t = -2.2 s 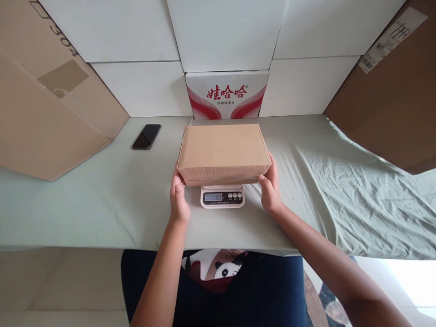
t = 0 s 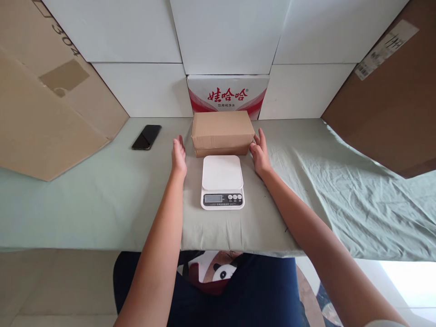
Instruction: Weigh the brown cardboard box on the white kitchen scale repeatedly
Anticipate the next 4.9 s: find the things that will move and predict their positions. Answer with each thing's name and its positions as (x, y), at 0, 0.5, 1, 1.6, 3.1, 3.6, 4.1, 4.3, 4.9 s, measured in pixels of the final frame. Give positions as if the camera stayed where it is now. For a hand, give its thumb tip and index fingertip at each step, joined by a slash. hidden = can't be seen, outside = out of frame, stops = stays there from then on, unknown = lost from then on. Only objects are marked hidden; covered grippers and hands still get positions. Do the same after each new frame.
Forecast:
brown cardboard box: (223, 133) (222, 132) (222, 124) (225, 155) stops
left hand: (172, 138)/(179, 133) (189, 139)/(199, 139) (182, 148)/(193, 139) (180, 185)/(193, 168) (173, 179)/(187, 160) (178, 180)/(194, 165) (177, 179)/(193, 166) (175, 180)/(193, 165) (178, 187)/(187, 166)
right hand: (251, 143)/(260, 129) (244, 144)/(247, 126) (244, 159)/(255, 128) (252, 186)/(258, 158) (271, 164)/(269, 153) (273, 157)/(272, 148) (272, 155)/(269, 148) (272, 157)/(270, 149) (264, 176)/(265, 153)

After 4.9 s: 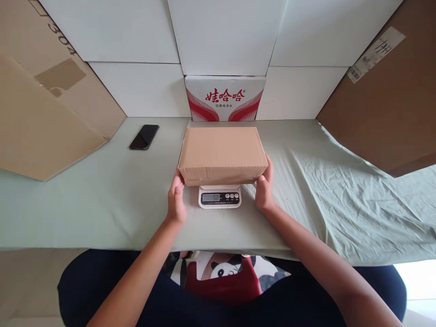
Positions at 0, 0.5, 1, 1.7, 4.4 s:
brown cardboard box: (223, 154) (222, 155) (223, 153) (224, 131) (219, 132)
left hand: (176, 186)/(184, 165) (177, 177)/(180, 158) (166, 179)/(178, 161) (183, 146)/(194, 133) (196, 163)/(201, 138)
right hand: (259, 175)/(261, 153) (252, 181)/(253, 158) (253, 177)/(254, 159) (250, 146)/(255, 137) unknown

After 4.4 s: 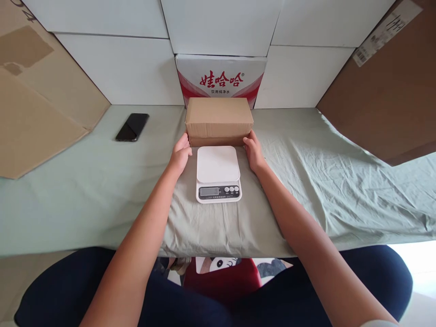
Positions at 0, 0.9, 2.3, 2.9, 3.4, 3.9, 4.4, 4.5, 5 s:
brown cardboard box: (219, 121) (219, 121) (225, 128) (223, 144) stops
left hand: (192, 155)/(197, 129) (191, 157)/(195, 130) (194, 186)/(183, 148) (193, 196)/(183, 165) (192, 189)/(179, 162) (180, 182)/(167, 156) (177, 175)/(184, 158) stops

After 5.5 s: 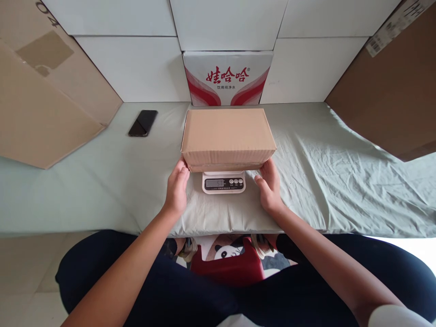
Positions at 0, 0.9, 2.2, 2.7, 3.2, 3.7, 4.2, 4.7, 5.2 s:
brown cardboard box: (228, 139) (227, 138) (228, 139) (227, 139) (227, 138) (228, 139) (223, 94) (225, 116) (223, 116)
left hand: (186, 165)/(192, 151) (184, 166)/(187, 148) (181, 164)/(183, 146) (182, 164)/(184, 146) (181, 165)/(182, 146) (188, 168)/(191, 147) (181, 124)/(185, 117) (191, 127)/(195, 122) (192, 128)/(194, 122)
right hand: (256, 175)/(259, 153) (259, 165)/(257, 150) (263, 162)/(265, 138) (265, 161)/(268, 137) (264, 160)/(268, 137) (260, 160)/(263, 140) (250, 127)/(261, 100) (245, 128)/(252, 115) (243, 129)/(250, 114)

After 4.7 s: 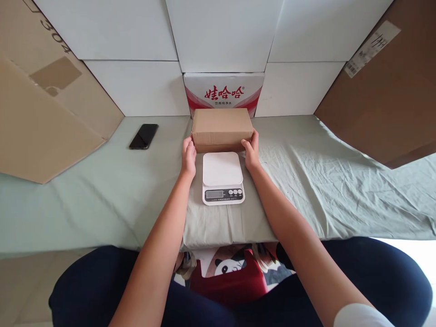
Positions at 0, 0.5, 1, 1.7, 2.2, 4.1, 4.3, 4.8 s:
brown cardboard box: (222, 130) (221, 130) (220, 130) (220, 130) (220, 129) (225, 150) stops
left hand: (190, 140)/(193, 135) (191, 141)/(193, 135) (191, 141)/(192, 133) (193, 141)/(193, 133) (193, 141)/(194, 133) (185, 184)/(188, 164) (185, 185)/(189, 164) (182, 184)/(182, 163)
right hand: (242, 140)/(248, 128) (240, 141)/(245, 127) (240, 141)/(245, 127) (240, 141)/(243, 130) (239, 140)/(243, 130) (249, 179)/(259, 154) (250, 178)/(257, 154) (256, 177)/(268, 151)

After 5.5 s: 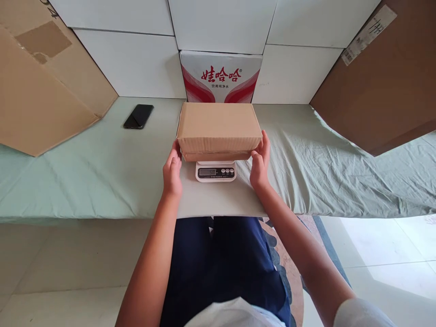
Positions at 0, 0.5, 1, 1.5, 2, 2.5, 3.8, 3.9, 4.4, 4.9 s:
brown cardboard box: (219, 131) (219, 131) (218, 117) (215, 110) (216, 113) (216, 112) (216, 97) (216, 101) (220, 128) (218, 131)
left hand: (174, 155)/(178, 140) (176, 156)/(180, 139) (175, 137)/(184, 125) (185, 117)/(191, 120) (161, 114)/(166, 110) (184, 116)/(192, 116) (182, 121)/(188, 112) (179, 132)/(183, 117) (179, 157)/(185, 140) (175, 156)/(179, 138)
right hand: (252, 151)/(262, 131) (250, 150)/(255, 130) (244, 133)/(244, 121) (236, 118)/(237, 107) (256, 118)/(263, 110) (238, 121)/(238, 112) (239, 124)/(241, 110) (241, 134)/(242, 120) (246, 158)/(247, 141) (252, 153)/(256, 134)

